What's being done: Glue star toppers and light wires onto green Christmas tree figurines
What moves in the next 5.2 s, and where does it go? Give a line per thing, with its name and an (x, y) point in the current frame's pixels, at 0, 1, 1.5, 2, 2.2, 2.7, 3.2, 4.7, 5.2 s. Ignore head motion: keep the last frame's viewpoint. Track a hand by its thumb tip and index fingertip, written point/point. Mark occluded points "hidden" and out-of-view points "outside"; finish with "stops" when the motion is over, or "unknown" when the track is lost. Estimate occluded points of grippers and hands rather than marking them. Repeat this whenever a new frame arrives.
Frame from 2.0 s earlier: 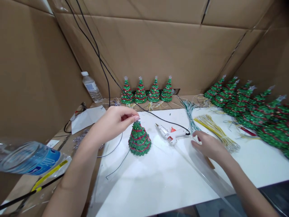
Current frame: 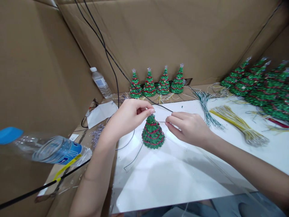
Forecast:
left hand: (154, 111)/(153, 117) (155, 111)/(153, 116) (155, 111)/(153, 117) (154, 111)/(154, 117) (154, 111)/(154, 117) (154, 111)/(154, 117) (155, 112)/(154, 118) (151, 113)/(152, 120) (145, 116)/(146, 121)
right hand: (168, 123)/(170, 125) (169, 119)/(174, 124) (172, 124)/(174, 132) (164, 122)/(173, 127) (165, 121)/(173, 125) (166, 121)/(174, 126) (174, 121)/(176, 127) (167, 122)/(174, 125) unknown

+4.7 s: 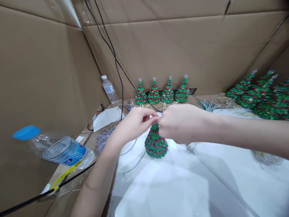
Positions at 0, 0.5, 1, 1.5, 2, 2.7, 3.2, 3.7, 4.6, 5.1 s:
wooden-handled awl: hidden hidden hidden hidden (173, 127) (178, 128) (177, 132) (177, 132) (175, 131) (175, 131)
left hand: (155, 120)/(155, 127) (150, 122)/(150, 127) (150, 123)/(148, 126) (156, 120)/(154, 127) (161, 119)/(158, 125) stops

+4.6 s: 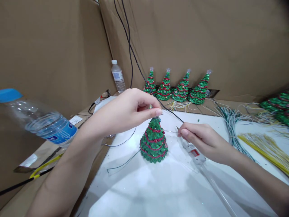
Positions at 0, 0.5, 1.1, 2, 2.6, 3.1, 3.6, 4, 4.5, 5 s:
right hand: (180, 134)/(182, 140) (178, 135)/(180, 137) (177, 137)/(182, 139) (179, 136)/(181, 135) (180, 133)/(181, 138) (180, 133)/(185, 140) (182, 138)/(188, 145) (182, 140)/(186, 137) (181, 137)/(184, 141) (181, 134)/(183, 135)

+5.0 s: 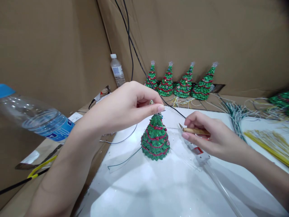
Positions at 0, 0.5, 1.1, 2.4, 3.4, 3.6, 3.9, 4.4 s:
wooden-handled awl: (186, 130) (186, 128) (184, 128) (183, 130) (180, 130) (182, 130) (186, 129) (203, 126)
left hand: (163, 108)/(158, 117) (162, 109)/(157, 117) (163, 108)/(156, 117) (164, 109)/(158, 117) (164, 109)/(159, 117) (165, 109)/(159, 118) (164, 109)/(159, 118) (161, 111)/(166, 109)
right hand: (184, 132)/(186, 132) (185, 132)/(186, 130) (184, 127)/(189, 134) (181, 133)/(184, 136) (180, 131)/(179, 136) (180, 133)/(180, 132) (189, 127)/(188, 136) (208, 124)/(208, 137)

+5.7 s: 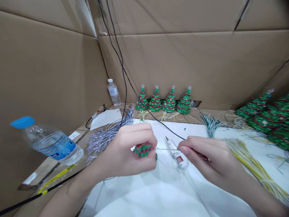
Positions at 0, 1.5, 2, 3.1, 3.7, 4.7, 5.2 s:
wooden-handled awl: (180, 150) (189, 147) (186, 153) (186, 157) (191, 148) (190, 153) (195, 153)
left hand: (151, 148)/(153, 157) (151, 145)/(158, 147) (152, 147)/(151, 155) (149, 145)/(147, 152) (145, 139)/(142, 147) (157, 151)/(162, 154) (161, 151)/(163, 154)
right hand: (182, 150)/(181, 156) (189, 149)/(190, 151) (187, 156)/(187, 155) (190, 157)/(189, 160) (192, 152)/(191, 154) (190, 158)/(191, 159) (194, 156)/(195, 158)

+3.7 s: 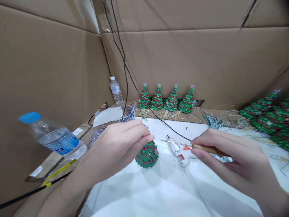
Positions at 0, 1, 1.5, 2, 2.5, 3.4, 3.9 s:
wooden-handled awl: (194, 146) (193, 151) (198, 151) (201, 150) (203, 150) (197, 150) (195, 145)
left hand: (148, 136)/(145, 144) (160, 148)/(165, 151) (164, 148)/(166, 151) (164, 147)/(163, 154) (164, 142)/(154, 160) (167, 147)/(166, 151) (168, 142)/(171, 145)
right hand: (195, 150)/(194, 152) (193, 155)/(194, 157) (197, 154)/(199, 156) (199, 152)/(202, 154) (201, 153)/(203, 154) (196, 152)/(195, 153) (194, 148)/(193, 150)

